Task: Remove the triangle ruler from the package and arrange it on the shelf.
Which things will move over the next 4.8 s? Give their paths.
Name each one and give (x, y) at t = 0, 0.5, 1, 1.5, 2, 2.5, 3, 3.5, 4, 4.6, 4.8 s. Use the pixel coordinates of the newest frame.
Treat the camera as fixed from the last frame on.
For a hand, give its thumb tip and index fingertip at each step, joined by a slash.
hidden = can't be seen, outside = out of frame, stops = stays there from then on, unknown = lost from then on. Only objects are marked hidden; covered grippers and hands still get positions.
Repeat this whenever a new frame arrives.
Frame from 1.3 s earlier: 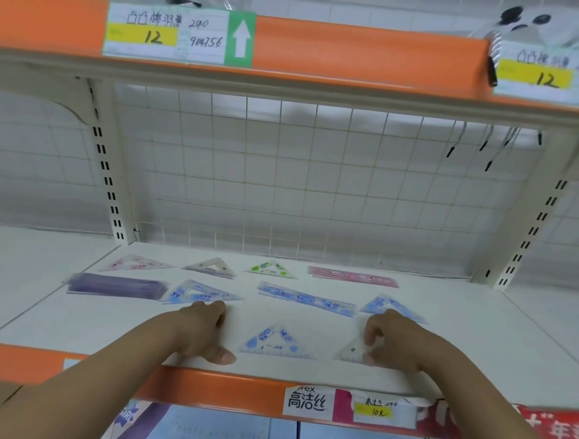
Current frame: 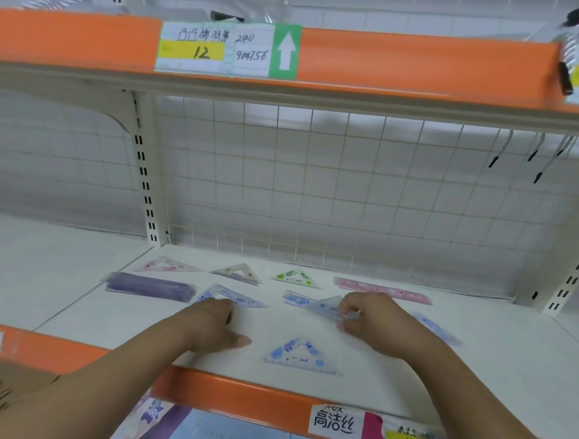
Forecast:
clear gray triangle ruler: (333, 309) (240, 272) (230, 270) (229, 270) (237, 271) stops
blue patterned triangle ruler: (300, 356) (300, 356) (300, 356) (300, 356) (300, 356) (294, 353) (296, 348) (298, 347) (299, 341) (399, 329) (418, 326)
left hand: (251, 337)/(231, 321) (219, 316)/(197, 300) (200, 345)/(181, 318) (200, 344)/(182, 317) (227, 334)/(208, 317) (279, 336)/(266, 320) (291, 330)/(277, 318) (291, 357)/(277, 338) (284, 342)/(285, 337) (391, 365)/(373, 341) (396, 383)/(376, 358)
right hand: (335, 322)/(338, 317) (248, 275)/(250, 270) (243, 267)/(242, 267) (237, 267)/(244, 263) (275, 305)/(283, 313) (299, 369)/(301, 348) (308, 355)/(313, 337) (313, 351)/(315, 337) (311, 352)/(311, 324) (417, 348)/(418, 326) (436, 343)/(439, 325)

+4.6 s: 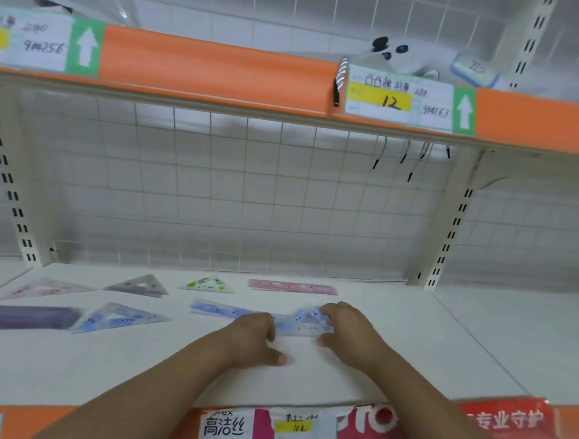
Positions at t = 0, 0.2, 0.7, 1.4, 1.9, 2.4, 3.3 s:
blue patterned triangle ruler: (306, 322) (324, 317) (321, 314) (317, 315) (345, 322) (345, 322) hidden
blue patterned straight ruler: (231, 311) (231, 311) (231, 311) (231, 311) (258, 318) (236, 314) (239, 315)
left hand: (290, 358)/(275, 338) (294, 375)/(278, 354) (290, 378)/(277, 353) (285, 374)/(274, 355) (246, 312)/(234, 308) (216, 303)/(206, 295) (211, 305)/(205, 297)
right hand: (318, 337)/(321, 317) (336, 330)/(341, 312) (329, 324)/(335, 311) (322, 320)/(325, 308) (279, 313)/(291, 322) (265, 306)/(273, 313) (271, 305)/(279, 308)

